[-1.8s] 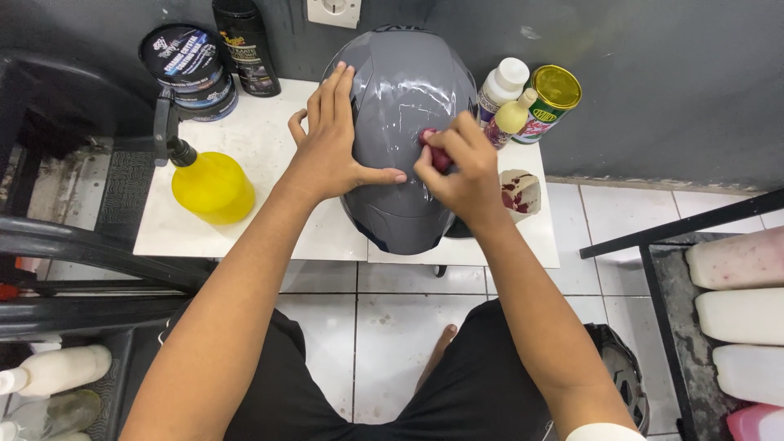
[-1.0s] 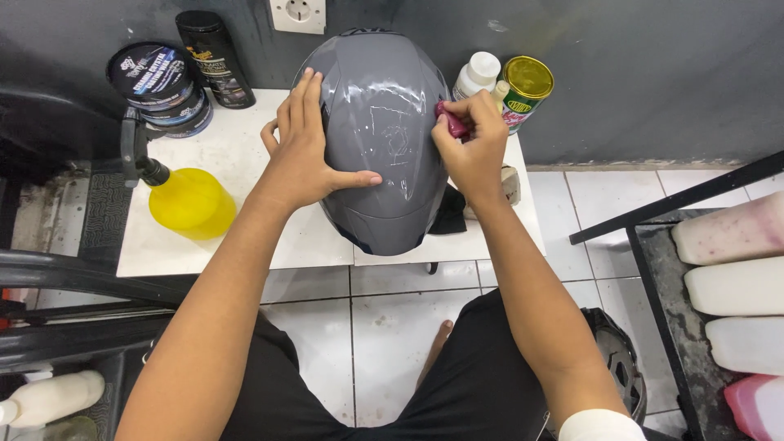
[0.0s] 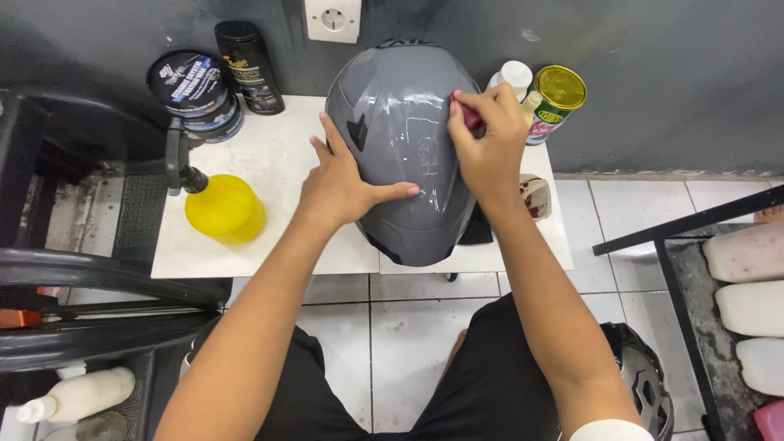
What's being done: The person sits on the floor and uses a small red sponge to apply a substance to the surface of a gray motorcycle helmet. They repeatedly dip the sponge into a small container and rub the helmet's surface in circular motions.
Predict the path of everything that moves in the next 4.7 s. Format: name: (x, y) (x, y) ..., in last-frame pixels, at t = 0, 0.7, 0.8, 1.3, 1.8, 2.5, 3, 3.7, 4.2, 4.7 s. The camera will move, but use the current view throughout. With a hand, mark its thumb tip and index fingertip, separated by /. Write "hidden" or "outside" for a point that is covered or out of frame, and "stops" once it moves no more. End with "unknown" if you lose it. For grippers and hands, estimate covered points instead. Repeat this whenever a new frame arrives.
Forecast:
small red sponge: (467, 113) (408, 108) (392, 141) (400, 104) (404, 131) (385, 157) (399, 123) hidden hidden hidden
left hand: (420, 194)/(318, 117) (424, 212)/(327, 142) (421, 212)/(329, 145) (420, 215)/(328, 148) (419, 216)/(326, 149) stops
right hand: (456, 102)/(454, 92) (394, 99)/(391, 96) (373, 137)/(375, 135) (387, 100)/(387, 98) (387, 120)/(389, 125) (392, 163)/(395, 174) (389, 108)/(389, 119) (370, 119)/(373, 129) (372, 92)/(375, 102) (375, 133)/(372, 137)

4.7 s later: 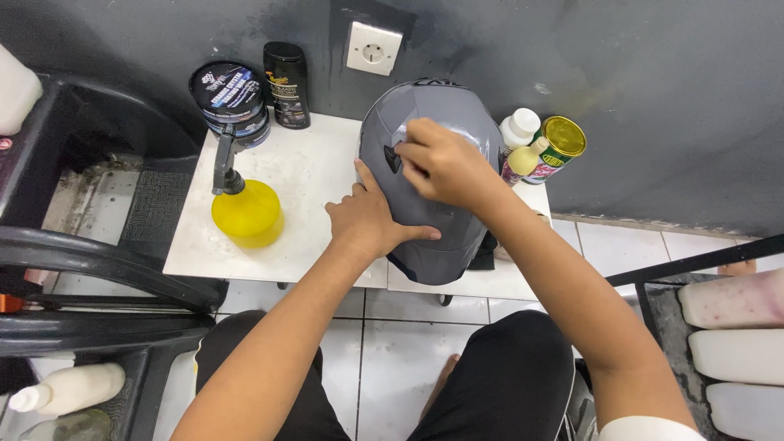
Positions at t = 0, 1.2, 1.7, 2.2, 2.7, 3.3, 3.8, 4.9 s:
small red sponge: hidden (497, 151) (454, 165) (471, 137) (489, 155) (479, 154) (474, 169) (449, 146)
left hand: (440, 238)/(357, 165) (444, 231)/(357, 162) (437, 232)/(355, 157) (440, 223)/(358, 157) (434, 222)/(353, 157) (438, 223)/(355, 160) (435, 222)/(355, 160) (432, 219)/(356, 160)
right hand: (408, 155)/(405, 158) (490, 137)/(484, 132) (444, 155)/(440, 148) (466, 124)/(461, 119) (481, 143)/(476, 135) (472, 140)/(467, 136) (467, 155)/(462, 149) (444, 153)/(430, 139)

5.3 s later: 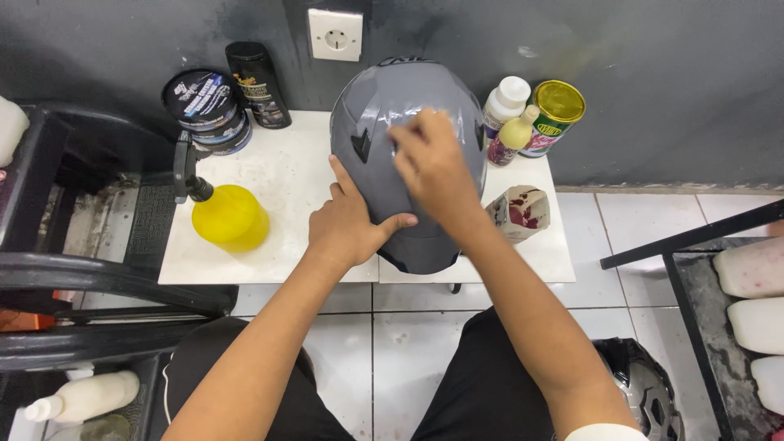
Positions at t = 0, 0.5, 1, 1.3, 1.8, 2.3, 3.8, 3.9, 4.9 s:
small red sponge: (405, 137) (446, 125) (436, 154) (448, 155) (468, 149) (410, 156) (443, 157) (461, 142) (456, 130)
right hand: (402, 141)/(389, 131) (442, 112)/(427, 102) (429, 149)/(414, 140) (440, 143)/(425, 137) (461, 138)/(446, 130) (403, 160)/(403, 155) (429, 147)/(427, 146) (446, 130)/(446, 131) (444, 116)/(441, 122)

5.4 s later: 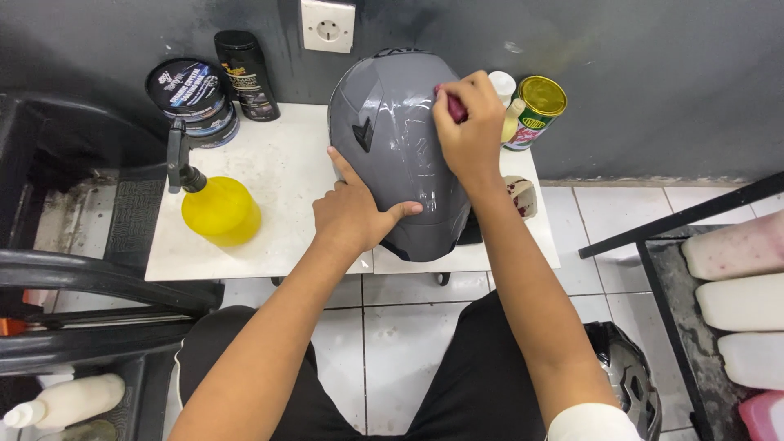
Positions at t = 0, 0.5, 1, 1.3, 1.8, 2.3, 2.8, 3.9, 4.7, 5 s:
small red sponge: (454, 107) (447, 96) (410, 114) (467, 100) (481, 115) (478, 115) (476, 111) (444, 116) (481, 126) (469, 146)
left hand: (421, 203)/(332, 148) (416, 203)/(329, 148) (416, 203)/(327, 148) (416, 201)/(328, 146) (413, 202)/(325, 146) (413, 201)/(326, 147) (411, 200)/(322, 145) (414, 200)/(326, 149) (357, 124)/(328, 145) (331, 114)/(319, 137)
right hand: (444, 91)/(436, 92) (438, 83)/(434, 91) (400, 99)/(396, 103) (457, 85)/(449, 87) (465, 107)/(459, 111) (457, 103)/(453, 106) (459, 98)/(451, 100) (433, 101)/(422, 101) (483, 122)/(480, 114) (472, 133)/(469, 127)

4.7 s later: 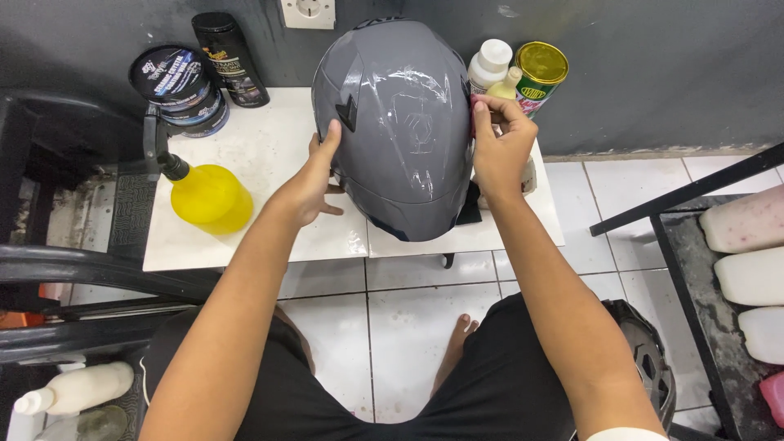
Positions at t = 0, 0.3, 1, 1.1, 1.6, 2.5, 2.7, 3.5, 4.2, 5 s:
gray motorcycle helmet: (394, 127) (386, 130) (355, 131) (356, 130) (350, 128) (349, 131) (349, 129) (349, 129) (346, 131) (354, 133)
small red sponge: (477, 108) (465, 130) (390, 121) (384, 120) (405, 113) (384, 131) (389, 110) (389, 129) (387, 116) (350, 213)
left hand: (341, 112)/(319, 136) (315, 104)/(310, 128) (323, 96)/(295, 58) (327, 98)/(297, 58) (330, 100)/(296, 58) (332, 102)/(298, 60) (328, 98)/(297, 56) (322, 93)/(296, 58) (320, 95)/(294, 61) (304, 88)/(299, 64)
right hand: (478, 103)/(475, 94) (467, 115)/(464, 109) (393, 126)/(388, 117) (384, 127)/(381, 115) (379, 116)/(370, 98) (378, 137)/(355, 125) (385, 120)/(361, 100) (387, 138)/(374, 117) (387, 120)/(382, 101) (348, 216)/(340, 211)

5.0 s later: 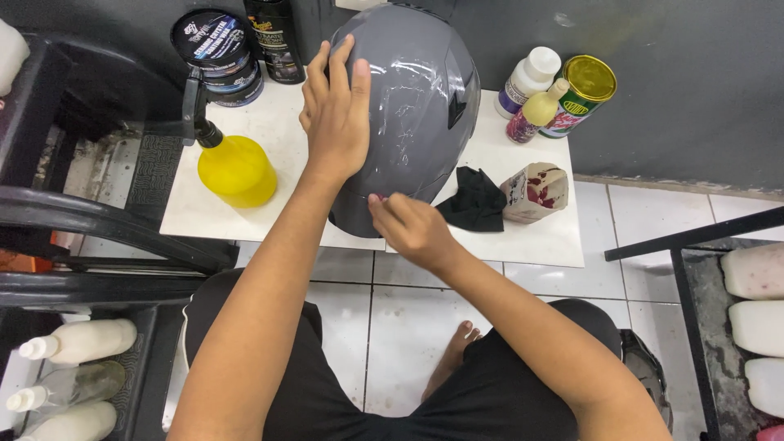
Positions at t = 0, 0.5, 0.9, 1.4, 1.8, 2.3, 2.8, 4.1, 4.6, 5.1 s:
small red sponge: (381, 200) (443, 140) (445, 132) (449, 142) (467, 130) (460, 144) (443, 159) (489, 132) (487, 142) (500, 132)
left hand: (358, 65)/(353, 41) (367, 68)/(355, 43) (372, 70)/(355, 42) (382, 78)/(357, 39) (397, 97)/(349, 34) (399, 94)/(336, 35) (396, 93)/(323, 38) (405, 82)/(332, 47) stops
right hand: (378, 203)/(372, 196) (432, 119)/(435, 144) (429, 108)/(430, 126) (436, 119)/(433, 134) (457, 106)/(450, 123) (454, 120)/(448, 141) (437, 136)/(433, 156) (481, 113)/(474, 123) (470, 125)/(465, 127) (486, 107)/(478, 117)

